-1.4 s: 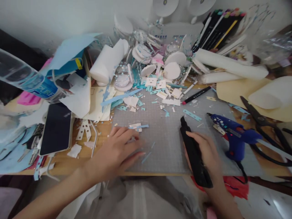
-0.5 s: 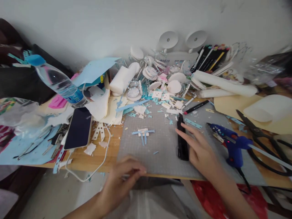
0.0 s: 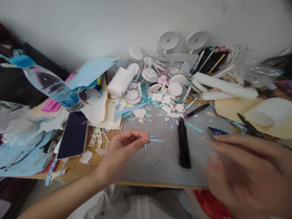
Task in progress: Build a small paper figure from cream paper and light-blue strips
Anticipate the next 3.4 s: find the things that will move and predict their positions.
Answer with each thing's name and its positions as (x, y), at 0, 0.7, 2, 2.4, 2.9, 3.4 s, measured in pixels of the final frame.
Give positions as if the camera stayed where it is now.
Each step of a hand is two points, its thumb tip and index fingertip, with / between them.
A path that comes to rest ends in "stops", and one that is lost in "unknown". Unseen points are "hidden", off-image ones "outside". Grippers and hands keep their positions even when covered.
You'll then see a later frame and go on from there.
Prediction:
cream paper figure with blue limbs: (148, 141) (143, 138) (154, 150) (152, 152) stops
short light-blue paper strip: (152, 137) (160, 124) (160, 141) (154, 142) (155, 142) (152, 143)
left hand: (149, 138)/(148, 139) (141, 139)/(139, 133) (153, 148)/(153, 146) (152, 144)/(150, 147) stops

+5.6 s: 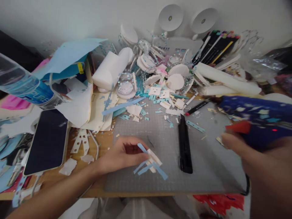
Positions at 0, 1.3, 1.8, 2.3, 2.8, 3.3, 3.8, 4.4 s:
blue hot glue gun: (262, 116) (200, 149) (244, 130) (233, 133) stops
cream paper figure with blue limbs: (152, 161) (151, 162) (147, 158) (144, 155) (141, 157) (151, 157) (151, 160) (152, 160)
short light-blue paper strip: (150, 141) (150, 141) (150, 141) (150, 141) (153, 143) (158, 145) (159, 149) (158, 148)
left hand: (151, 159)/(147, 157) (149, 159)/(149, 156) (147, 153)/(145, 153) (141, 149)/(139, 148) (139, 152)/(139, 151) (149, 154)/(149, 153) (150, 156)/(151, 156) (150, 156)/(152, 155)
right hand: (209, 132)/(223, 135) (184, 148)/(187, 146) (225, 134)/(236, 135) unknown

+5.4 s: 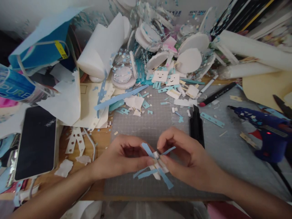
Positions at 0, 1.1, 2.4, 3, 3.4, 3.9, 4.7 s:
cream paper figure with blue limbs: (158, 167) (154, 147) (157, 153) (157, 153) (156, 153) stops
short light-blue paper strip: (168, 151) (149, 140) (149, 142) (147, 140) (147, 140) hidden hidden
left hand: (154, 163)/(159, 162) (151, 152)/(147, 146) (148, 145)/(149, 136) (147, 143)/(149, 127) (149, 146)/(153, 135) (149, 148)/(161, 145) (149, 151)/(163, 142)
right hand: (160, 157)/(162, 155) (164, 153)/(159, 141) (164, 153)/(164, 134) (164, 153)/(164, 135) (164, 154)/(164, 136) stops

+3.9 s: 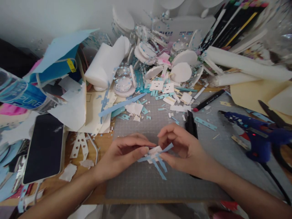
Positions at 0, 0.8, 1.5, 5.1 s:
blue hot glue gun: (254, 130) (254, 130) (254, 130) (211, 146)
cream paper figure with blue limbs: (154, 155) (154, 154) (152, 154) (146, 152)
left hand: (149, 149)/(159, 147) (149, 153)/(160, 144) (149, 149)/(152, 138) (149, 155)/(143, 150)
right hand: (160, 156)/(160, 139) (158, 154)/(159, 139) (158, 153)/(157, 151) (190, 145)/(197, 144)

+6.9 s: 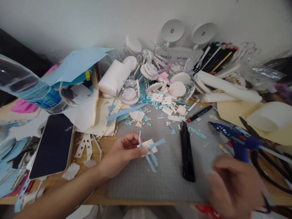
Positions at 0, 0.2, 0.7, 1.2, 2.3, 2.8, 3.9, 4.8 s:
cream paper figure with blue limbs: (148, 148) (149, 147) (156, 151) (155, 155) (155, 159) (155, 159) (155, 161) (154, 161)
short light-blue paper strip: (140, 138) (140, 139) (147, 142) (146, 144) hidden hidden (150, 154) hidden
left hand: (150, 150)/(142, 149) (150, 151)/(143, 148) (147, 146)/(145, 137) (147, 146)/(148, 145) (149, 154)/(149, 159) (150, 152)/(150, 154) (151, 151)/(147, 157) (149, 153)/(146, 158)

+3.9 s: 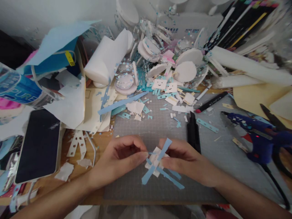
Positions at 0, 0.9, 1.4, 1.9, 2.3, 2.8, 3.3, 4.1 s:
cream paper figure with blue limbs: (156, 162) (155, 162) (156, 162) (155, 150) (154, 158) (149, 162) (150, 164) (150, 161)
short light-blue paper strip: (150, 154) hidden hidden (147, 143) (146, 149) (139, 152) (148, 155) (148, 151)
left hand: (151, 154)/(146, 160) (149, 154)/(145, 161) (150, 155)/(145, 162) (146, 149)/(149, 154) (150, 161)/(146, 166) (147, 177)/(136, 183) (147, 175)/(146, 173) (172, 105)/(173, 97)
right hand: (156, 161)/(164, 165) (154, 164)/(164, 170) (153, 165)/(165, 171) (157, 151)/(155, 154) (158, 154)/(162, 156) (173, 143)/(171, 154) (203, 178)/(191, 175) (201, 174)/(188, 167)

